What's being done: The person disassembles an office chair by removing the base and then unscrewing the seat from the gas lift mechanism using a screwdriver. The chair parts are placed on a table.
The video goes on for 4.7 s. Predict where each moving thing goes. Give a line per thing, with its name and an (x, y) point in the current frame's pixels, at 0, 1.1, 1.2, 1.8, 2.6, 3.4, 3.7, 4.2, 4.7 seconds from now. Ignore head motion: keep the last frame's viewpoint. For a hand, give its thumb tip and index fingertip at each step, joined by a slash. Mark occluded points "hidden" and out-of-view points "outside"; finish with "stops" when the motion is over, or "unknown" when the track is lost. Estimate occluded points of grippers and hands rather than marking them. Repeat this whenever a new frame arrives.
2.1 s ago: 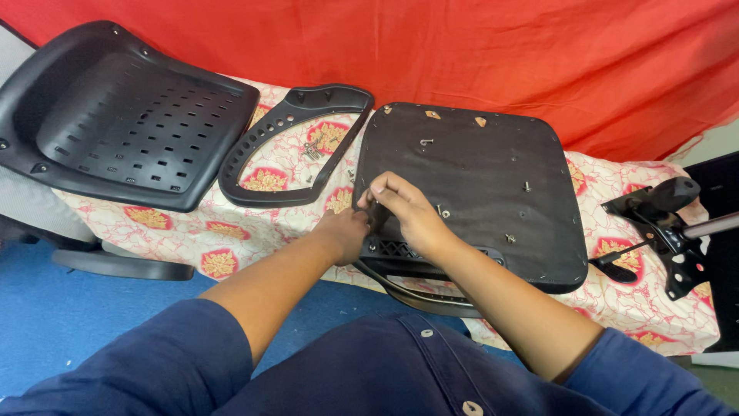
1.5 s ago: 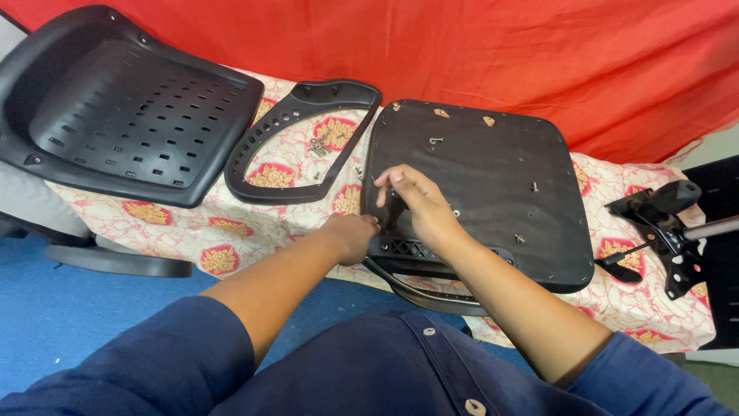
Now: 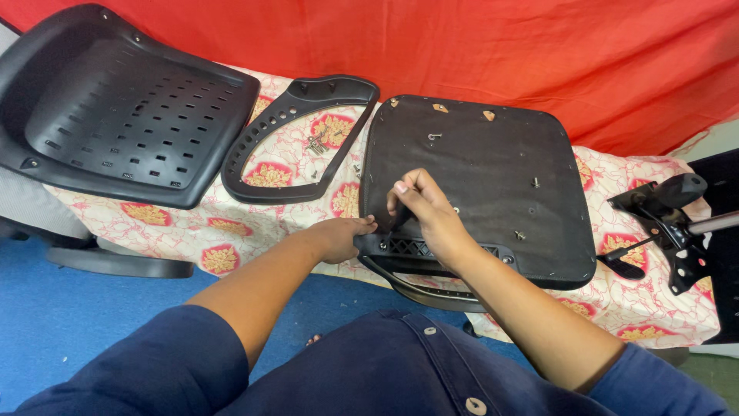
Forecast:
black-handled screwdriver: (398, 215) (395, 211) (396, 213) (398, 213) (413, 213) (418, 216) (417, 215) (410, 213) (401, 219)
right hand: (401, 185)/(403, 196) (404, 177)/(391, 192) (403, 177)/(389, 203) (401, 180)/(397, 195) (429, 182)/(415, 196) (435, 183)/(421, 204) (435, 181)/(429, 192) (426, 179)/(407, 206) (398, 190)/(408, 200)

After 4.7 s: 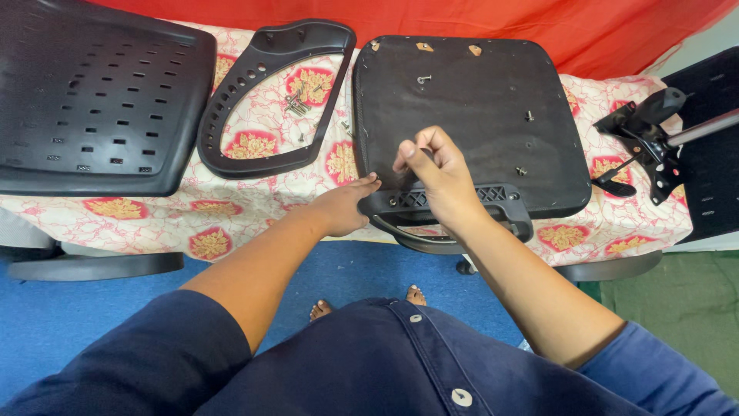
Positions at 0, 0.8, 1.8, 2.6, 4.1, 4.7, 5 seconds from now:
black-handled screwdriver: (411, 176) (416, 176) (422, 168) (481, 165) (488, 172) (473, 171) (459, 174)
silver armrest screw: (393, 201) (397, 201) (399, 204) (388, 208) (413, 180) stops
left hand: (361, 221)/(379, 181) (363, 223)/(381, 183) (373, 222)/(382, 182) (390, 216)/(388, 207) (404, 206)/(393, 198) (400, 231)/(387, 212) (395, 231)/(382, 213)
right hand: (405, 143)/(416, 153) (418, 140)/(422, 154) (437, 121)/(419, 152) (527, 105)/(498, 140) (519, 122)/(504, 150) (490, 127)/(481, 145) (471, 123)/(451, 163)

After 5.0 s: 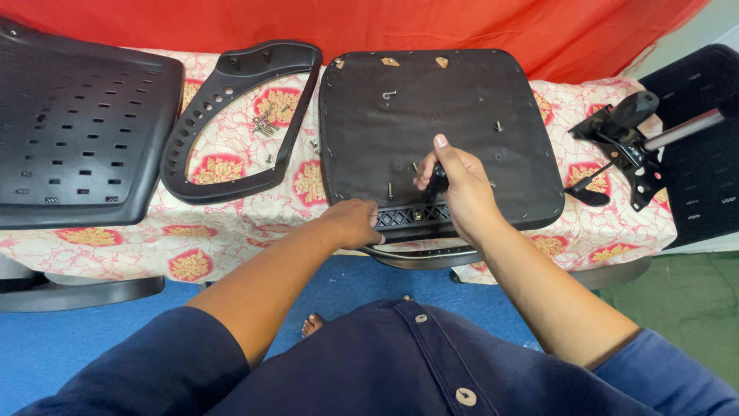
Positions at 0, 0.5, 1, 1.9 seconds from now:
black-handled screwdriver: (434, 185) (438, 185) (451, 190) (450, 195)
right hand: (441, 136)/(426, 174) (439, 148)/(432, 163) (451, 153)/(449, 166) (454, 150)/(450, 162)

